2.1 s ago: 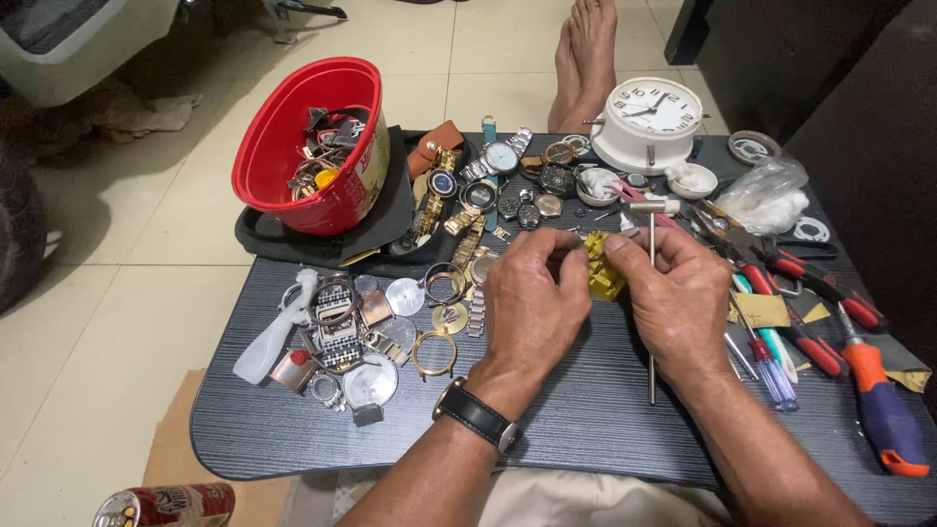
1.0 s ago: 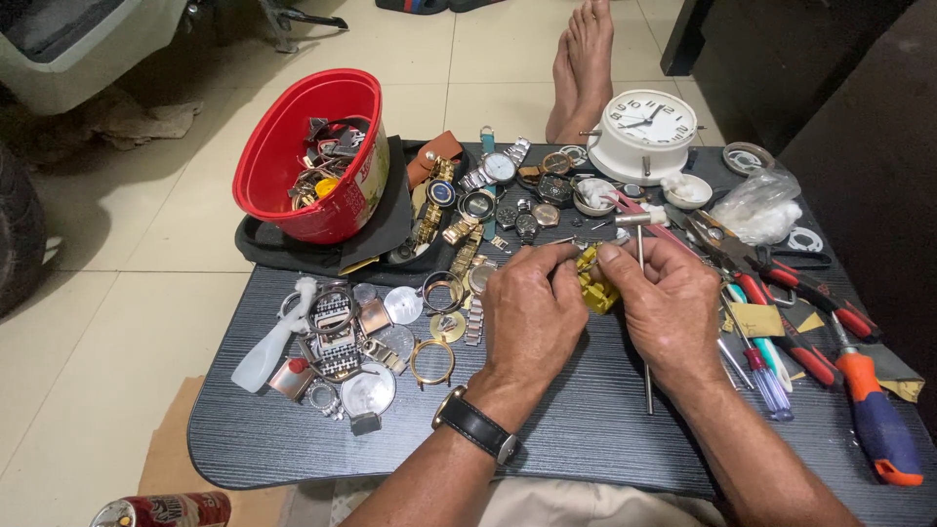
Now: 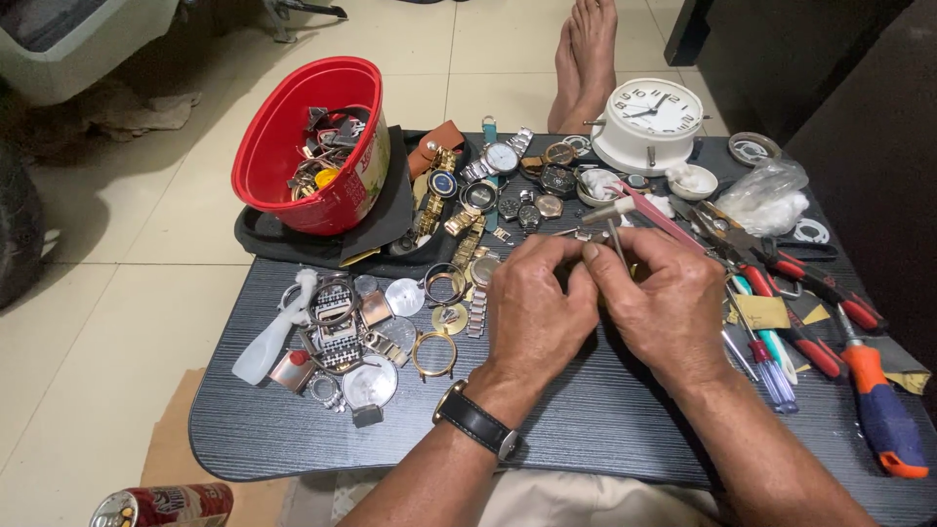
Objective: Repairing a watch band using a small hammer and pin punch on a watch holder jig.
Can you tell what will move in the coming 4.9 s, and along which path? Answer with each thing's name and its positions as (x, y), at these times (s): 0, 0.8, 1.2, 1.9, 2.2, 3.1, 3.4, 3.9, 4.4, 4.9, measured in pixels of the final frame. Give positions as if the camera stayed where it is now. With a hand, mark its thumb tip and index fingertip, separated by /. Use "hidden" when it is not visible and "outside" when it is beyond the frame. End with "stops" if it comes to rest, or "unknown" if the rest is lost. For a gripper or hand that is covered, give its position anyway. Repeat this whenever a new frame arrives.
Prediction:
small metal hammer: (621, 252) (612, 238) (626, 235) (628, 228) (627, 231) (627, 237) (631, 217) (641, 209) (612, 241) (613, 251)
right hand: (591, 252)/(596, 245) (615, 257)/(600, 255) (641, 251)/(636, 247) (640, 240)/(635, 243) (638, 252)/(641, 233) (644, 257)/(639, 243) (648, 235)/(643, 221) (651, 228)/(650, 215) (623, 258)/(624, 265) (628, 272)/(622, 267)

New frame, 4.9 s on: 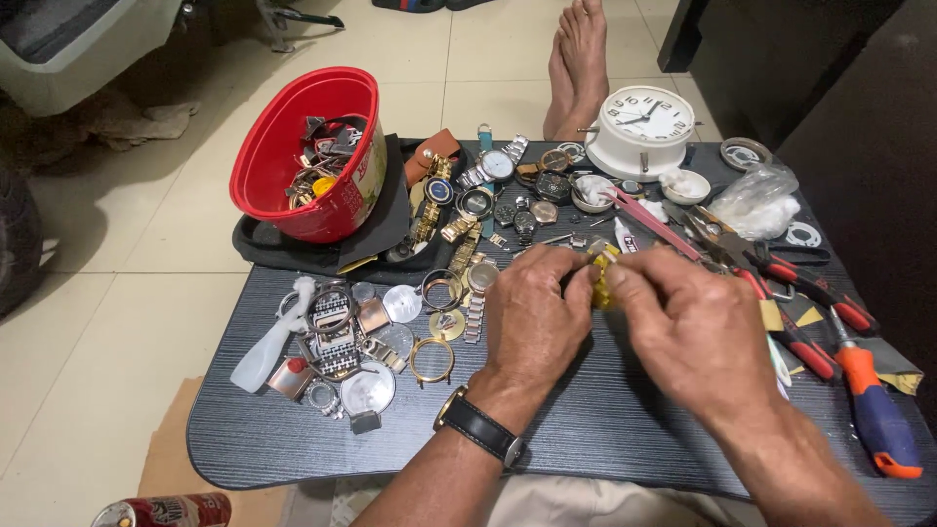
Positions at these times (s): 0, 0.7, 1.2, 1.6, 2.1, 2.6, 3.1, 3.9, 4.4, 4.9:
small metal hammer: (609, 258) (642, 227) (640, 267) (635, 267) (643, 264) (636, 263) (639, 262) (654, 293) stops
short silver watch band piece: (587, 254) (589, 256) (588, 252) (574, 244) (557, 234) (554, 237) (564, 247) (584, 262) (597, 272) (597, 261)
left hand: (582, 273)/(583, 268) (586, 270)/(587, 267) (587, 271)/(585, 265) (597, 268)/(595, 264) (562, 254)/(565, 254) (556, 255)/(561, 254) (565, 263)/(563, 260) (580, 261)/(594, 258) (603, 280)/(597, 280) (590, 267)/(596, 252)
right hand: (624, 279)/(618, 274) (649, 245)/(644, 233) (609, 279)/(623, 256) (606, 281)/(621, 262) (606, 279)/(618, 255) (609, 280)/(614, 256) (607, 280)/(605, 272) (607, 241)/(606, 237) (624, 236)/(626, 250) (630, 236)/(620, 245)

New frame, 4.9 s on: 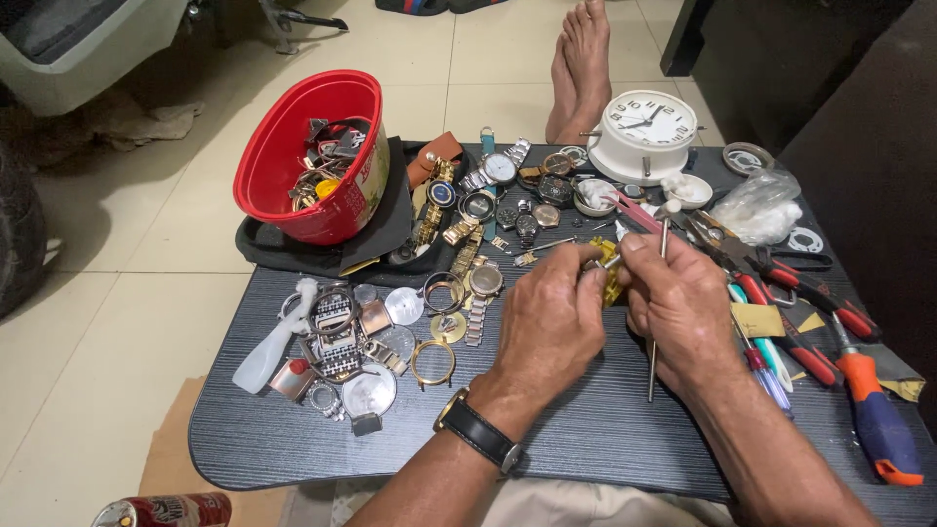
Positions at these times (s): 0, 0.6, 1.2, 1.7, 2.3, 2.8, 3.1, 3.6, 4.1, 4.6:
small metal hammer: (659, 297) (662, 299) (659, 300) (656, 300) (663, 303) (682, 304) (672, 305) (662, 309) (649, 314) (652, 308)
short silver watch band piece: (599, 263) (609, 267) (612, 269) (609, 283) (616, 286) (597, 269) (586, 259) (573, 251) (594, 267) (594, 260)
left hand: (592, 270)/(597, 255) (608, 279)/(613, 262) (602, 284)/(606, 277) (601, 288)/(605, 295) (602, 292)/(607, 298) (604, 297)/(607, 302) (587, 266)/(586, 271) (559, 258)/(565, 250) (578, 263)/(590, 261) (576, 266)/(589, 269)
right hand: (632, 239)/(622, 248) (642, 239)/(629, 259) (637, 239)/(625, 264) (633, 246)/(629, 273) (634, 249)/(632, 269) (655, 236)/(652, 264) (644, 249)/(639, 270) (626, 264)/(626, 274) (591, 266)/(595, 282) (614, 259)/(614, 281)

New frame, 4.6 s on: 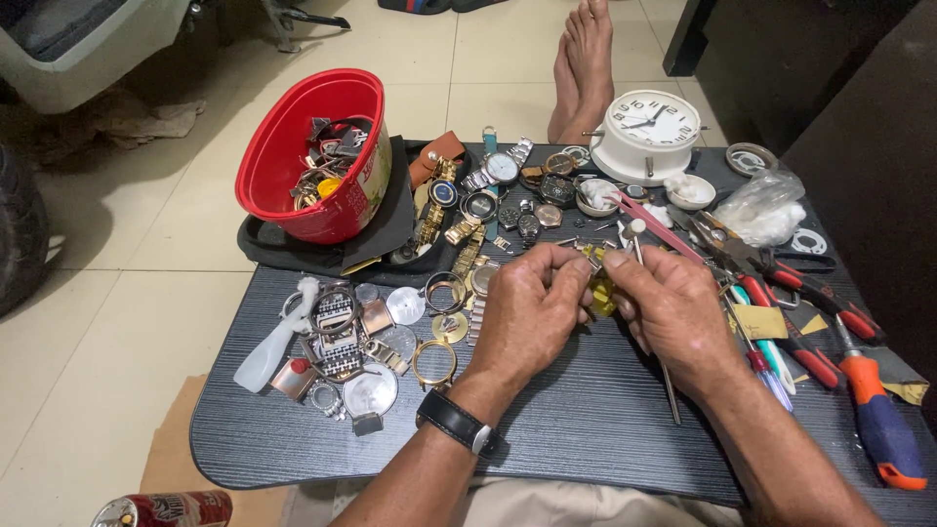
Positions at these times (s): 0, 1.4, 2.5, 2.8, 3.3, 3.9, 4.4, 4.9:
small metal hammer: (653, 307) (662, 316) (660, 315) (662, 313) (681, 312) (673, 324) (675, 318) (652, 311)
yellow watch band holder jig: (600, 283) (600, 283) (600, 283) (600, 283) (600, 283) (608, 274) (622, 271) (614, 256)
short silver watch band piece: (594, 259) (600, 268) (597, 270) (598, 265) (562, 242) (567, 245) (574, 247) (559, 244)
left hand: (577, 265)/(590, 268) (581, 270)/(593, 284) (596, 285)/(600, 279) (592, 279)/(609, 275) (548, 257)/(563, 255) (563, 262)/(577, 266) (575, 261)/(587, 271) (561, 253)/(571, 256)
right hand: (615, 258)/(615, 279) (622, 263)/(618, 269) (611, 257)/(618, 285) (613, 254)/(617, 279) (665, 233)/(650, 252) (641, 279)/(644, 259) (626, 282)/(647, 247) (618, 295)/(644, 251)

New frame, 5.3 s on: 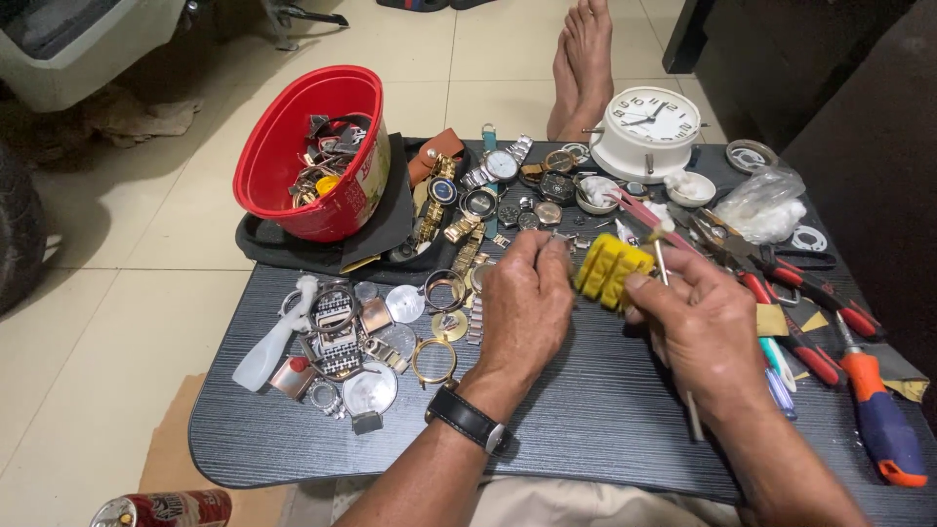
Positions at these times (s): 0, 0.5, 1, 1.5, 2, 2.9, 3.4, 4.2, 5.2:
small metal hammer: (672, 315) (709, 346) (661, 319) (670, 319) (681, 310) (688, 315) (683, 314) (666, 320) (683, 310)
yellow watch band holder jig: (612, 272) (633, 298) (605, 282) (616, 283) (613, 292) stops
short silver watch band piece: (555, 234) (548, 231) (573, 243) (586, 256) (600, 269) (618, 267) (618, 269) (600, 254) (616, 263)
left hand: (552, 247)/(569, 253) (554, 245)/(560, 248) (558, 251)/(573, 250) (599, 281)/(608, 272) (593, 278)/(596, 275) (597, 279)/(600, 271) (598, 277)/(601, 273) (577, 260)/(593, 240) (597, 275)/(606, 260)
right hand: (637, 283)/(646, 254) (669, 297)/(670, 296) (626, 281)/(635, 268) (645, 260)/(659, 247) (661, 250)/(663, 260) (666, 250)/(659, 264) (654, 249)/(659, 259) (619, 272)/(624, 264) (652, 243)/(658, 244)

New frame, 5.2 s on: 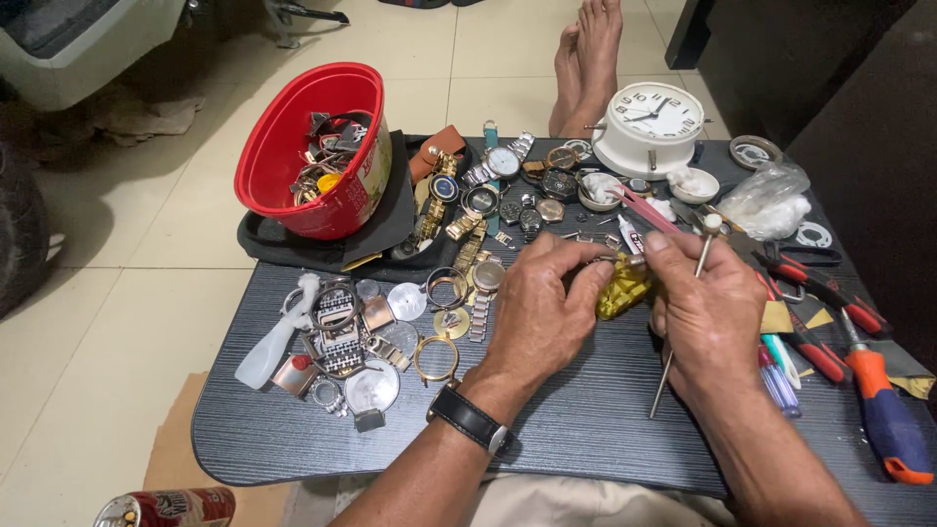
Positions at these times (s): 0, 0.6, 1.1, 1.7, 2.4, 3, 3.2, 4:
small metal hammer: (687, 305) (676, 319) (667, 320) (676, 324) (671, 323) (680, 325) (676, 326) (672, 330)
short silver watch band piece: (619, 258) (610, 257) (605, 254) (605, 264) (604, 262) (605, 263) (607, 264) (599, 262)
left hand: (600, 269)/(609, 255) (600, 272)/(610, 252) (597, 267)/(606, 250) (598, 275)/(598, 268) stops
right hand: (656, 237)/(661, 239) (626, 268)/(628, 257) (611, 263)/(611, 259) (630, 269)/(626, 273) (625, 259)/(631, 267) (638, 261)/(638, 269) (633, 262)/(637, 271) (629, 267)/(631, 276)

